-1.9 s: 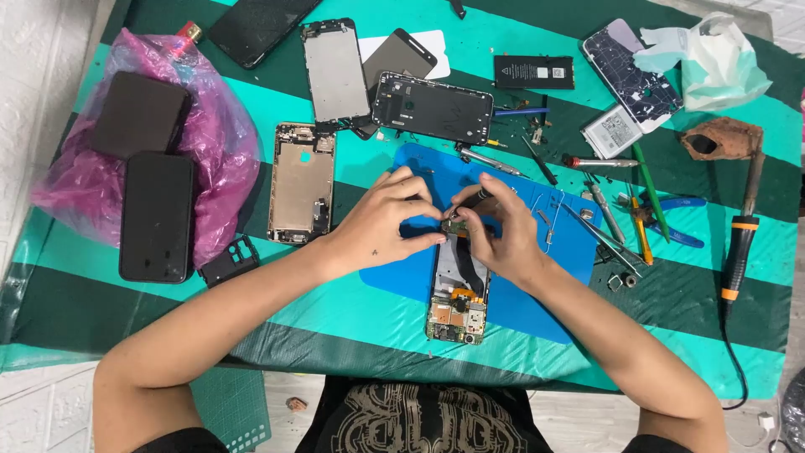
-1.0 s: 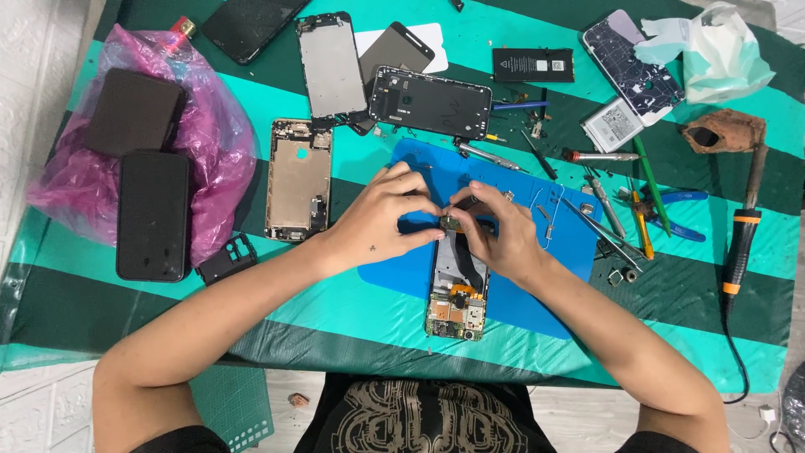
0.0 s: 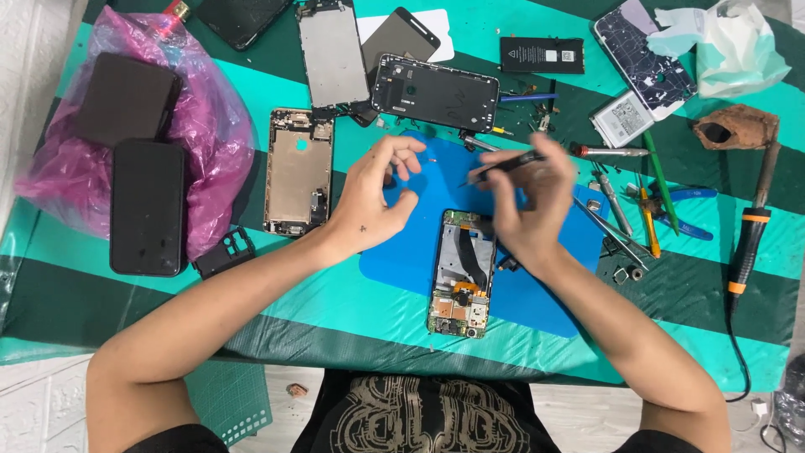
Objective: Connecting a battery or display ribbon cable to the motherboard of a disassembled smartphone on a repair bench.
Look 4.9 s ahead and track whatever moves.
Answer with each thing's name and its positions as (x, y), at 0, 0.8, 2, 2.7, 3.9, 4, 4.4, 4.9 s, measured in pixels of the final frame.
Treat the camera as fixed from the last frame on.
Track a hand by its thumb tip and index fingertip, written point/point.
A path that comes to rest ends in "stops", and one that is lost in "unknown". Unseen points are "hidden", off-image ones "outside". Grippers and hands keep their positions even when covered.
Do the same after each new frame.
black precision screwdriver: (506, 165) (531, 151) (482, 190) (477, 194) (465, 198) stops
left hand: (402, 189)/(420, 153) (410, 260)/(434, 204) (414, 232)/(423, 215) (443, 228)/(438, 214) (443, 230)/(434, 215) stops
right hand: (494, 169)/(536, 133) (523, 151)/(563, 119) (472, 206)/(500, 158) (466, 203)/(491, 168) (448, 210)/(460, 173) (454, 202)/(462, 174) (463, 206)/(462, 178) (456, 209)/(458, 185)

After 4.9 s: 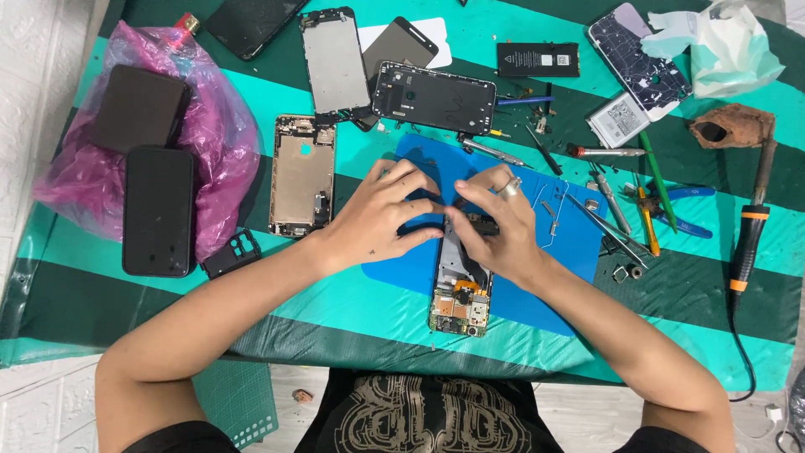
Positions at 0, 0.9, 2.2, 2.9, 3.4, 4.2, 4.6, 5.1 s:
black precision screwdriver: (462, 199) (462, 198) (464, 198) (479, 189) (488, 184) (592, 194) (542, 257) (531, 257)
left hand: (441, 229)/(431, 217) (440, 228)/(433, 215) (442, 228)/(432, 217) (440, 229)/(435, 216) (440, 219)/(433, 217) (456, 184)/(452, 190) (476, 161)/(469, 165) (472, 163)/(470, 166)
right hand: (454, 208)/(455, 185) (454, 209)/(459, 182) (457, 205)/(460, 181) (474, 195)/(495, 159) (475, 194)/(507, 152) (586, 205)/(587, 154) (534, 260)/(531, 250) (523, 262)/(520, 249)

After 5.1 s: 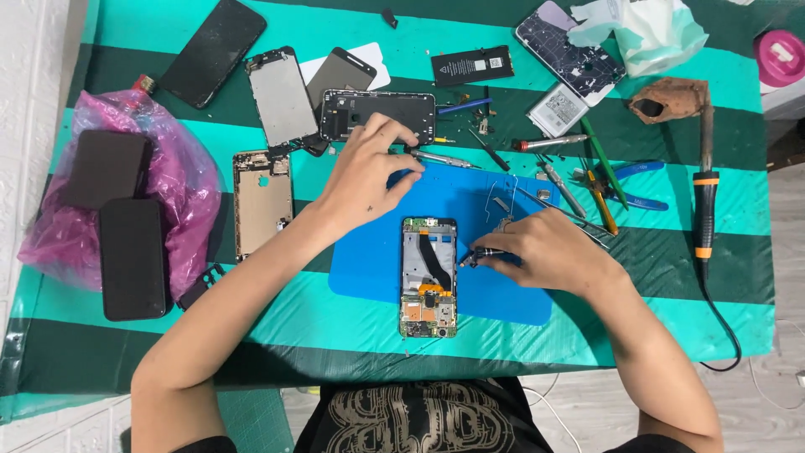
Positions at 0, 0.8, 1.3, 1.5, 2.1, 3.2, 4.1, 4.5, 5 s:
black precision screwdriver: (491, 253) (487, 223) (483, 228) (480, 229) (490, 218) (474, 252) (464, 250) stops
small black speaker module: (469, 259) (448, 224) (444, 223) stops
left hand: (415, 171)/(415, 174) (413, 233)/(412, 223) stops
right hand: (482, 259)/(480, 247) (455, 225)/(451, 227) (454, 232)/(449, 220) (452, 230)/(447, 217) (458, 226)/(459, 221) (463, 238)/(466, 240) (449, 239)/(451, 233) stops

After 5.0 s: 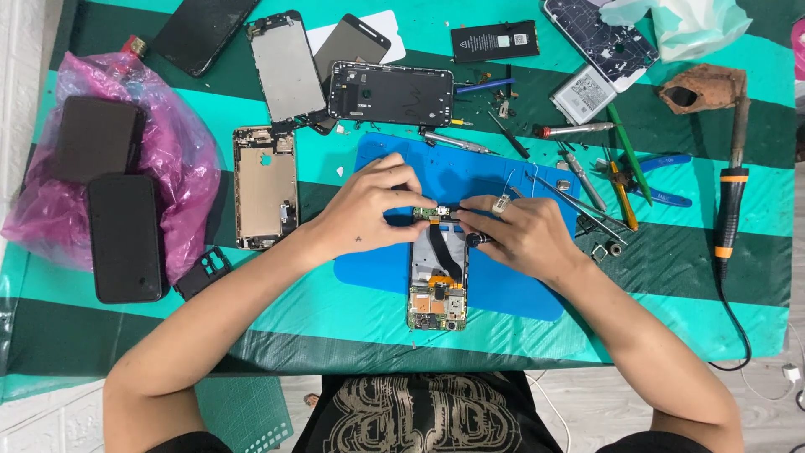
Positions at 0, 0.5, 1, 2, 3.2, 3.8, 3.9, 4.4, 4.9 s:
black precision screwdriver: (479, 239) (480, 241) (479, 241) (479, 240) (508, 222) (499, 229) (500, 230) (497, 228) (481, 243)
left hand: (426, 219)/(429, 211) (428, 218)/(439, 204) (427, 216)/(439, 214) (421, 216)/(438, 222) (444, 242)/(444, 226) (433, 216)/(443, 215) (427, 214)/(442, 216) (414, 220)/(443, 214) (416, 220)/(435, 219)
right hand: (460, 232)/(465, 223) (461, 236)/(465, 224) (466, 234)/(467, 226) (468, 232)/(465, 226) (482, 221)/(479, 208) (473, 222)/(466, 221) (480, 220)/(467, 221) (477, 221)/(465, 221) (471, 231)/(463, 227)

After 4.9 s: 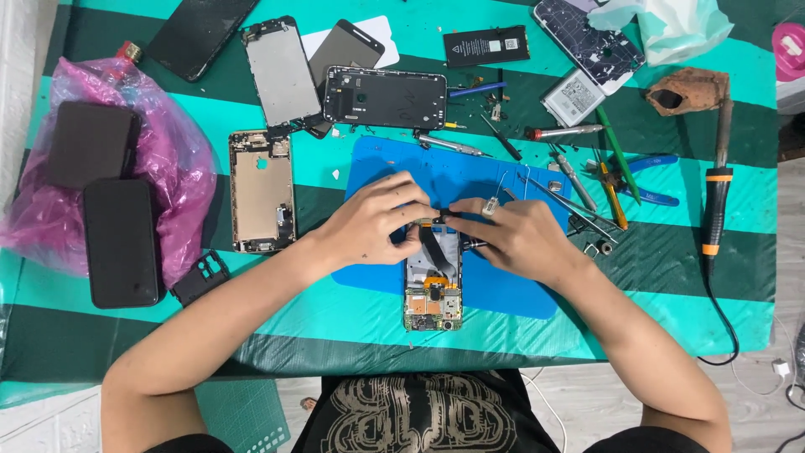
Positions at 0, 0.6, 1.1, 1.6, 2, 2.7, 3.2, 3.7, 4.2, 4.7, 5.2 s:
black precision screwdriver: (475, 244) (463, 256) (471, 256) (477, 261) (472, 259) (474, 256) (476, 255) (476, 258) (476, 257) (477, 257) (526, 230)
right hand: (465, 232)/(457, 228) (477, 230)/(453, 230) (481, 231)/(451, 228) (477, 232)/(453, 231) (472, 237)/(450, 227) (477, 238)/(448, 224) (477, 237)/(448, 228) (475, 236)/(450, 229) (475, 237)/(448, 227) (477, 239)/(446, 227) (484, 236)/(480, 201)

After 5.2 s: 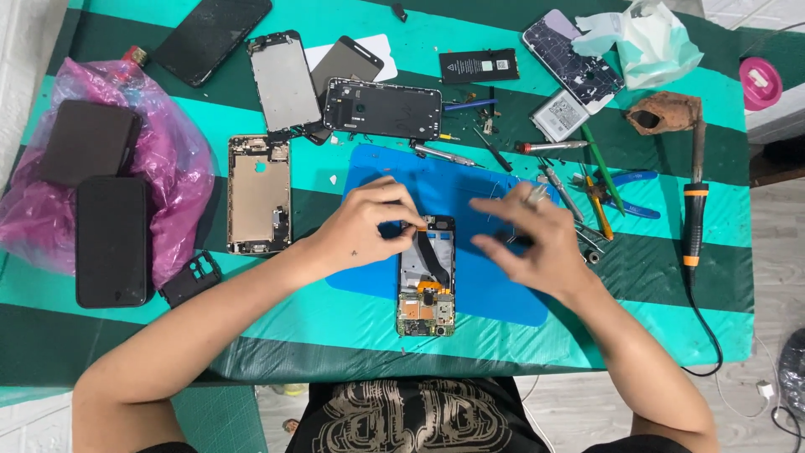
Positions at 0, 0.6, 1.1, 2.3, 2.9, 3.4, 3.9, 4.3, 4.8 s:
black precision screwdriver: (516, 235) (541, 191) (519, 182) (491, 214) (485, 220) stops
left hand: (411, 222)/(420, 229) (412, 220)/(427, 219) (413, 220)/(424, 220) (419, 215)/(427, 202) (422, 216)/(420, 222) stops
right hand: (476, 240)/(473, 207) (542, 184)/(533, 179) (516, 183)/(522, 173) (491, 216)/(495, 205) (485, 223)/(489, 211) (488, 223)/(491, 211) (488, 221)/(491, 210) (490, 226)/(494, 215) (483, 230)/(486, 221)

